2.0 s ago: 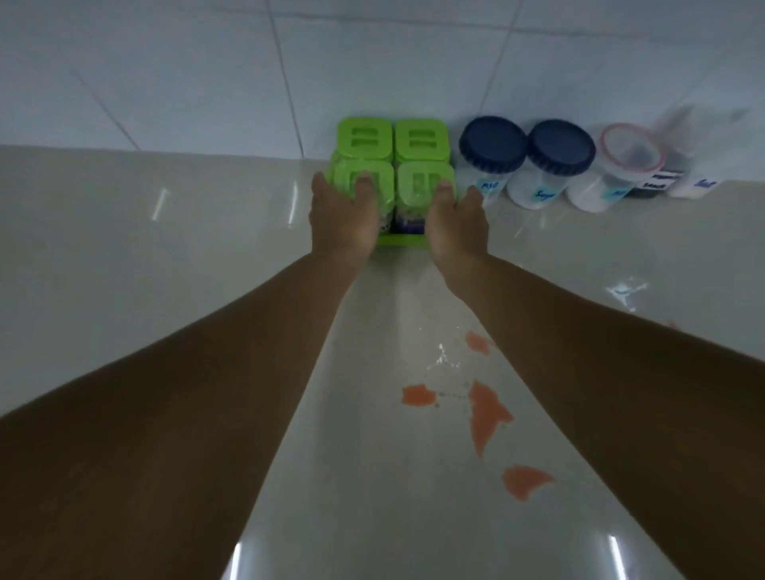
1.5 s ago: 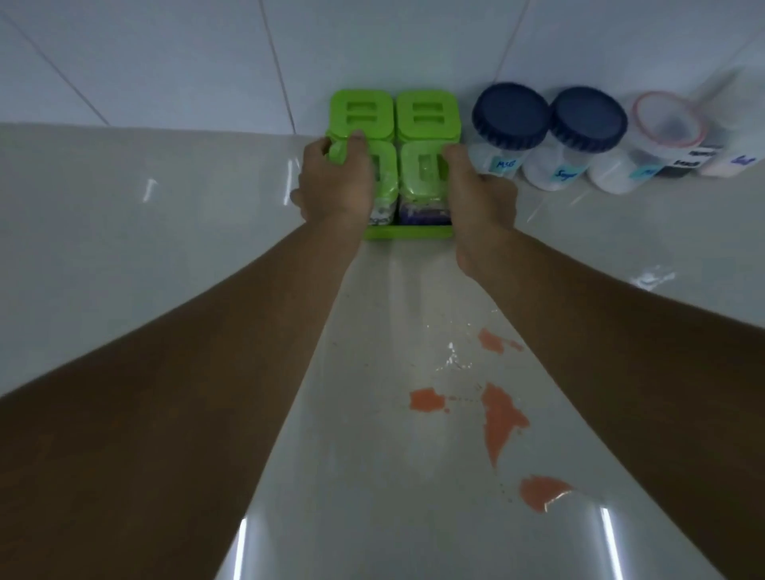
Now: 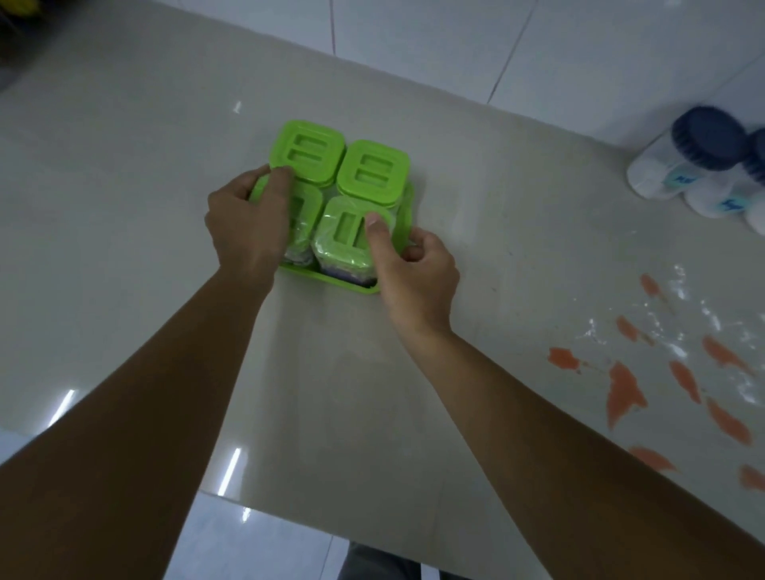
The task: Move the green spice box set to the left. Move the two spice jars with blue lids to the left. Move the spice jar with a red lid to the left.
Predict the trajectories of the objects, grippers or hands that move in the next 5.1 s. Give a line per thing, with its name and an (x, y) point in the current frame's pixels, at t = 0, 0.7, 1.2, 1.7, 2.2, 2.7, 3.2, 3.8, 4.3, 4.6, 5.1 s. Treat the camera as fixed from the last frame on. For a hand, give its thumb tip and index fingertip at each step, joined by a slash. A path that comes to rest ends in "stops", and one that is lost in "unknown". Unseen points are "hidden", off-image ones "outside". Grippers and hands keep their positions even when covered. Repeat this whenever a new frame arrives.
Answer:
green spice box set: (337, 203) (309, 197) stops
spice jar with blue lid: (687, 152) (687, 152) (687, 152) (701, 145) (663, 174) (506, 266) (286, 314) (253, 300) stops
spice jar with blue lid: (735, 177) (735, 177) (735, 177) (737, 162) (749, 182) (580, 267) (459, 300) (431, 316) (382, 323) (358, 312) (346, 314)
left hand: (282, 162)/(278, 164) (506, 196)/(516, 154) (728, 172)/(742, 100) (707, 188)/(708, 115) (698, 204)/(665, 119) (532, 310)/(489, 228) (318, 346)/(256, 278) (362, 420)/(340, 370) (344, 425)/(307, 377) (344, 420)/(305, 375) (539, 393)/(505, 350)
right hand: (374, 214)/(386, 242) (572, 251)/(571, 204) (735, 213)/outside (728, 177)/outside (727, 190)/outside (546, 298)/(611, 218) (435, 340)/(477, 252) (408, 355)/(444, 267) (358, 362)/(388, 280) (336, 364)/(378, 265) (613, 306)/(639, 257)

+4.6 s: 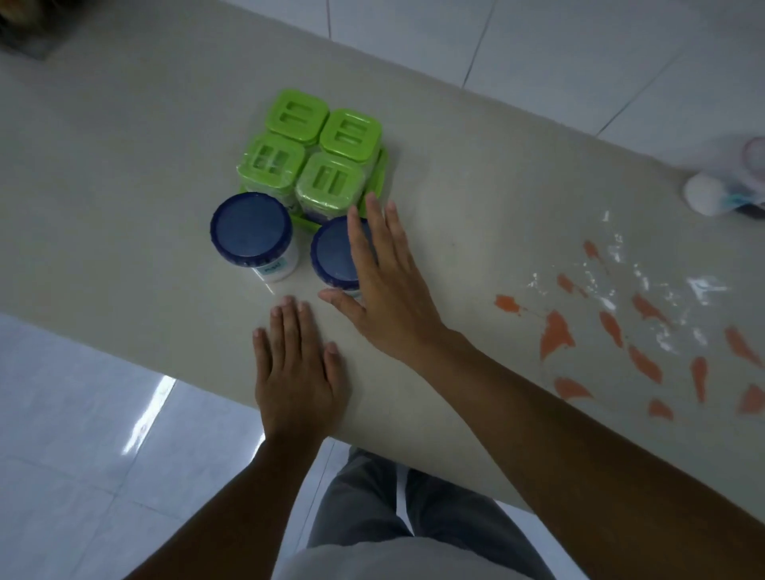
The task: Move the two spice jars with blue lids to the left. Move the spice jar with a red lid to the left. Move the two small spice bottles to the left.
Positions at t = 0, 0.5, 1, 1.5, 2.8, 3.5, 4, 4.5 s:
spice jar with red-rimmed lid: (727, 182) (727, 182) (727, 182) (726, 167) (419, 205) (385, 202) (386, 212) (386, 212)
left hand: (326, 345)/(296, 309) (488, 328)/(465, 295) (648, 219)/(644, 183) (654, 220)/(646, 196) (409, 288)/(402, 254) (396, 322)/(393, 284) (491, 283)/(494, 252) (717, 228)/(725, 191)
right hand: (320, 290)/(357, 211) (550, 256)/(577, 217) (723, 223)/outside (723, 183)/outside (404, 231)/(436, 167) (367, 233)/(394, 166) (537, 208)/(560, 175) outside

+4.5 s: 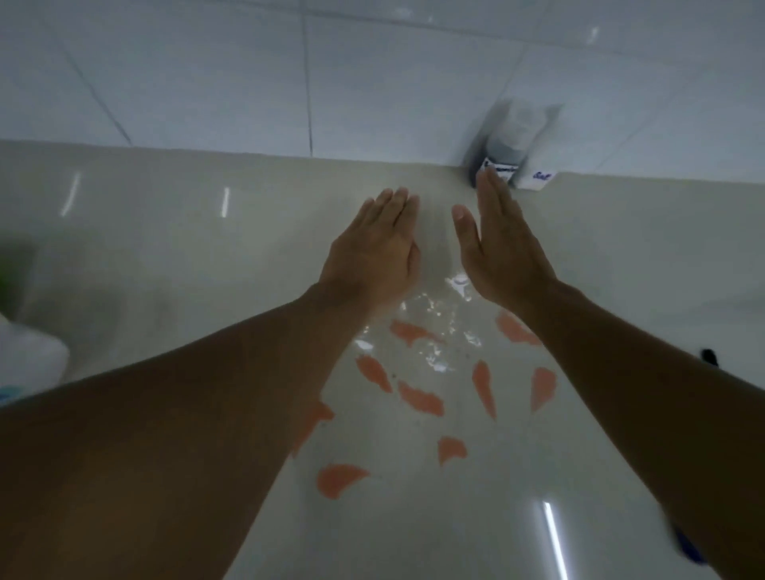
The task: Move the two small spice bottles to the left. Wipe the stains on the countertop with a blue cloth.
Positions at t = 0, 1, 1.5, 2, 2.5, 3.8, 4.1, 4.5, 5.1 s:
small bottle of dark spice: (506, 146) (513, 161) (301, 184) (3, 213) outside outside stops
small white salt bottle: (544, 158) (549, 162) (358, 194) (76, 214) (21, 199) outside stops
blue cloth with black trim: (690, 544) (690, 544) (690, 544) (690, 544) (690, 544) (690, 544) (690, 544) (690, 544) outside
left hand: (410, 232)/(409, 189) (520, 163)/(536, 105) (253, 214)/(271, 144) outside outside outside (219, 304)/(208, 232) (533, 406)/(539, 342) (661, 412)/(708, 393)
right hand: (460, 207)/(487, 170) (543, 178)/(572, 120) (335, 206)/(374, 163) outside/(31, 162) outside (57, 246)/(109, 191) (308, 316)/(333, 254) (593, 408)/(630, 365) (700, 447)/(688, 423)

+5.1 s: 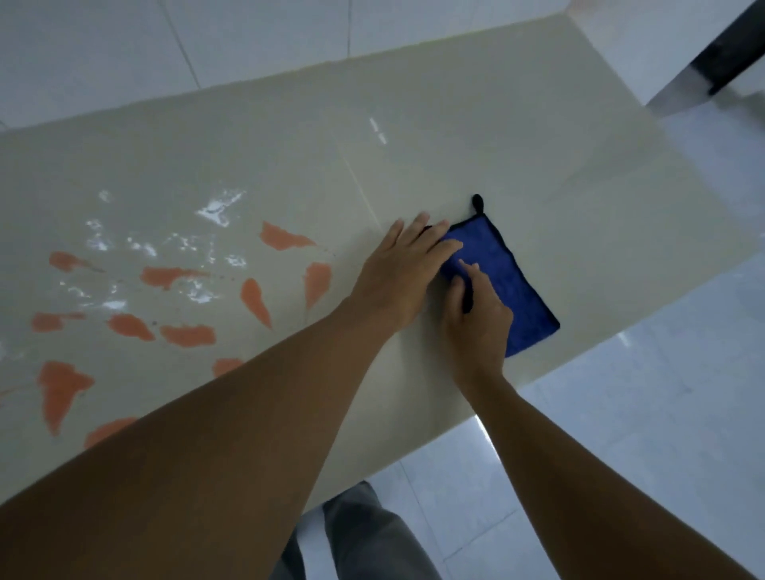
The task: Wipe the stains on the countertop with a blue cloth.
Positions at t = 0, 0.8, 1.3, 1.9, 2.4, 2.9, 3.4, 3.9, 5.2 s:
blue cloth with black trim: (500, 285) (360, 240) (239, 215) (232, 231) (153, 226) (254, 175) (118, 247) (82, 225) (48, 353)
left hand: (423, 263)/(456, 232) (160, 240)/(168, 208) outside outside outside outside outside outside outside
right hand: (459, 281)/(456, 265) (295, 235)/(318, 190) (162, 216)/(177, 171) (142, 237)/(160, 191) (68, 240)/(69, 193) (172, 172)/(192, 129) (27, 273)/(32, 222) outside outside

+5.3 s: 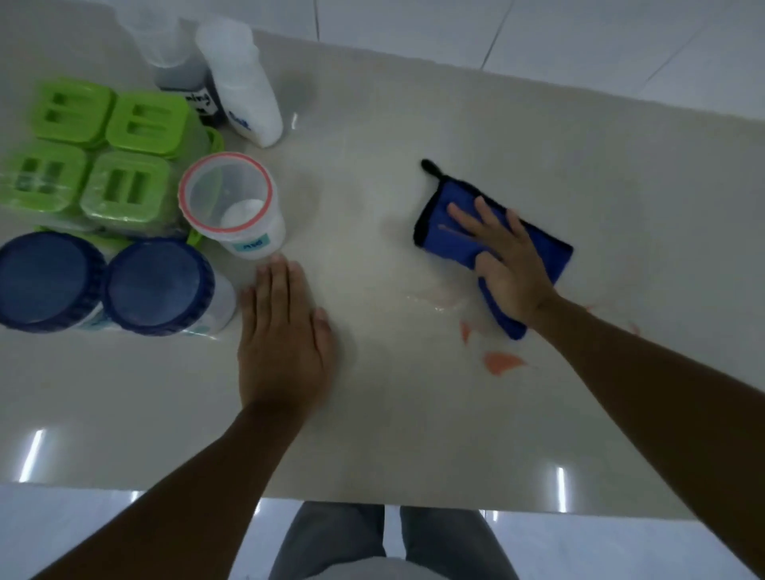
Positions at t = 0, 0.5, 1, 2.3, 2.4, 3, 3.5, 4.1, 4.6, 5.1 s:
blue cloth with black trim: (493, 249) (479, 324) (464, 296) (413, 301) (425, 322) (647, 270) (659, 294) (615, 368) (443, 276) (557, 369)
left hand: (310, 312)/(286, 269) (332, 303)/(325, 255) (317, 302)/(309, 258) (298, 322)/(288, 276) (323, 319)/(319, 269) (441, 300)/(438, 254) (441, 298)/(437, 254) (387, 314)/(386, 259) (326, 329)/(311, 278) (468, 334)/(466, 275)
right hand: (475, 257)/(437, 224) (457, 357)/(431, 307) (419, 306)/(416, 261) (363, 324)/(367, 273) (384, 345)/(386, 294) (614, 250)/(641, 216) (619, 296)/(635, 249) (576, 371)/(592, 318) (393, 283)/(409, 229) (526, 383)/(542, 328)

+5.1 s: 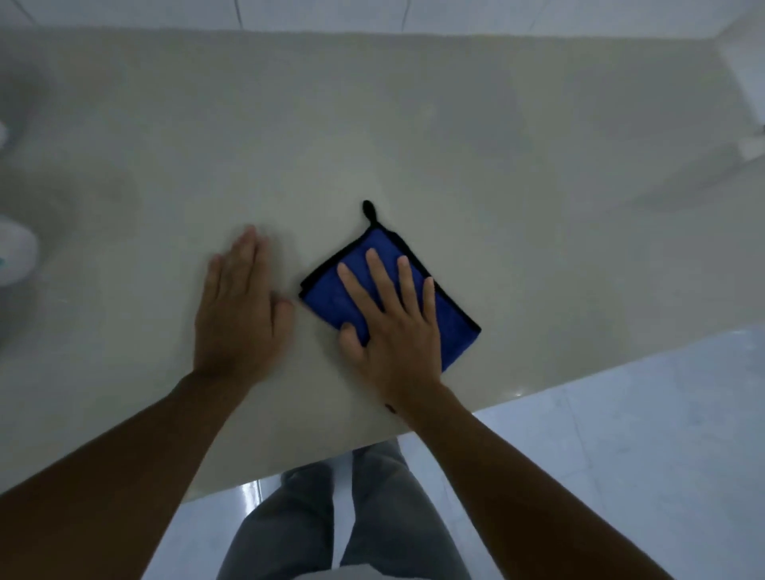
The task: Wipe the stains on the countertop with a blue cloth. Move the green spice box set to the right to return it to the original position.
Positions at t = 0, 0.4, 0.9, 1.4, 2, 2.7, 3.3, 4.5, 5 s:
blue cloth with black trim: (390, 305) (528, 257) (477, 114) (493, 247) (623, 256) (614, 261) (614, 261) hidden hidden
left hand: (272, 297)/(258, 239) (353, 225)/(339, 184) (355, 214)/(344, 174) (405, 234)/(394, 185) (468, 246)/(460, 207) (439, 250)/(416, 212) (58, 176)/(42, 119) outside outside
right hand: (350, 326)/(352, 270) (489, 246)/(506, 201) (439, 102)/(455, 67) (464, 248)/(471, 202) (599, 243)/(616, 205) (528, 242)/(550, 198) (141, 215)/(149, 151) outside outside

